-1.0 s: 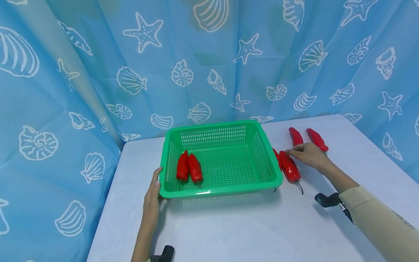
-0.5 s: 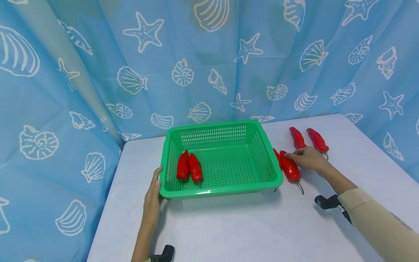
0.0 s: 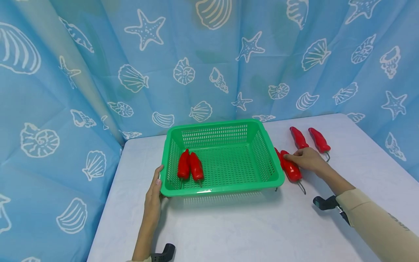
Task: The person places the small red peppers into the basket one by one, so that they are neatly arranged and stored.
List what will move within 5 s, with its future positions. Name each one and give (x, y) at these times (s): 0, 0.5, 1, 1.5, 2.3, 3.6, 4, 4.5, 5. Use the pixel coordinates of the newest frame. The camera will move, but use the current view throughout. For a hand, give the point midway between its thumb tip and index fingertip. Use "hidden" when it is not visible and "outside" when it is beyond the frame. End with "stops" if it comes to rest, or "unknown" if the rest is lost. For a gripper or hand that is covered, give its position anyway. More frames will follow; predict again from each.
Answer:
small red pepper: (291, 167) (292, 165) (295, 163) (296, 161) (296, 157) (284, 153) (279, 150) (269, 151) (260, 150)
right hand: (289, 160) (292, 157) (295, 153) (295, 151) (295, 147) (283, 142) (276, 141) (265, 142) (257, 141)

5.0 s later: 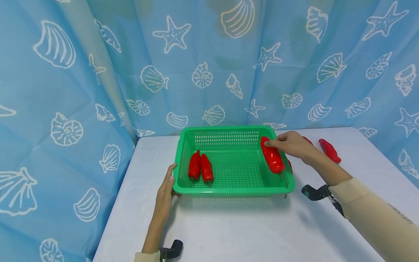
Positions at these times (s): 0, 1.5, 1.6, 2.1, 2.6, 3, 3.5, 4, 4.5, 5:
small red pepper: (272, 155) (249, 154) (248, 153) (237, 153) (229, 154) (227, 155) (223, 159) (219, 163) stops
right hand: (269, 146) (248, 145) (246, 145) (236, 146) (229, 146) (229, 148) (227, 150) (222, 153) stops

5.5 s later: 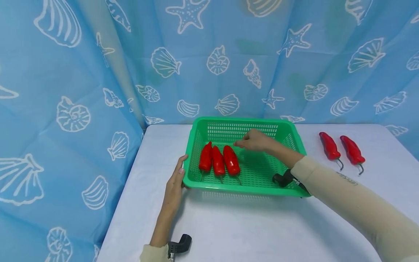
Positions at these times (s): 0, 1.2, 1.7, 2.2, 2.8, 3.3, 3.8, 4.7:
right hand: (239, 146) (281, 139) (301, 136) (310, 141) (310, 148) (307, 155) (305, 158) (310, 157)

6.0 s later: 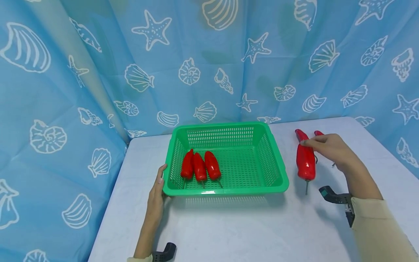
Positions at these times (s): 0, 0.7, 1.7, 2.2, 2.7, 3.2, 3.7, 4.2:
small red pepper: (306, 161) (296, 154) (271, 149) (260, 149) (251, 150) (241, 152) (233, 157) (230, 159)
right hand: (305, 144) (293, 137) (268, 132) (258, 133) (249, 135) (239, 138) (232, 143) (228, 145)

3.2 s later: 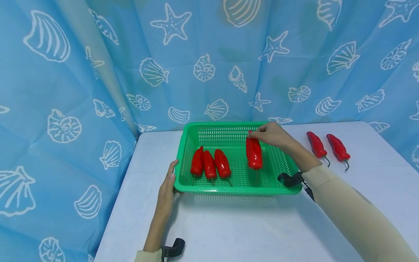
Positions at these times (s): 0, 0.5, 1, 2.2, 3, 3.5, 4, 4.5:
small red pepper: (254, 151) (245, 156) (241, 158) (235, 163) stops
right hand: (252, 138) (244, 142) (239, 144) (236, 151) (239, 138) (263, 128) (286, 121) (297, 118)

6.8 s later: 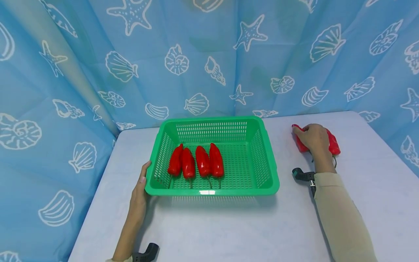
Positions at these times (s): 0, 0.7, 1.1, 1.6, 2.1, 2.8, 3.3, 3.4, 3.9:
small red pepper: (300, 139) (297, 142) (297, 144) (298, 141) (296, 140) (292, 141) (294, 141) (294, 142) (296, 148)

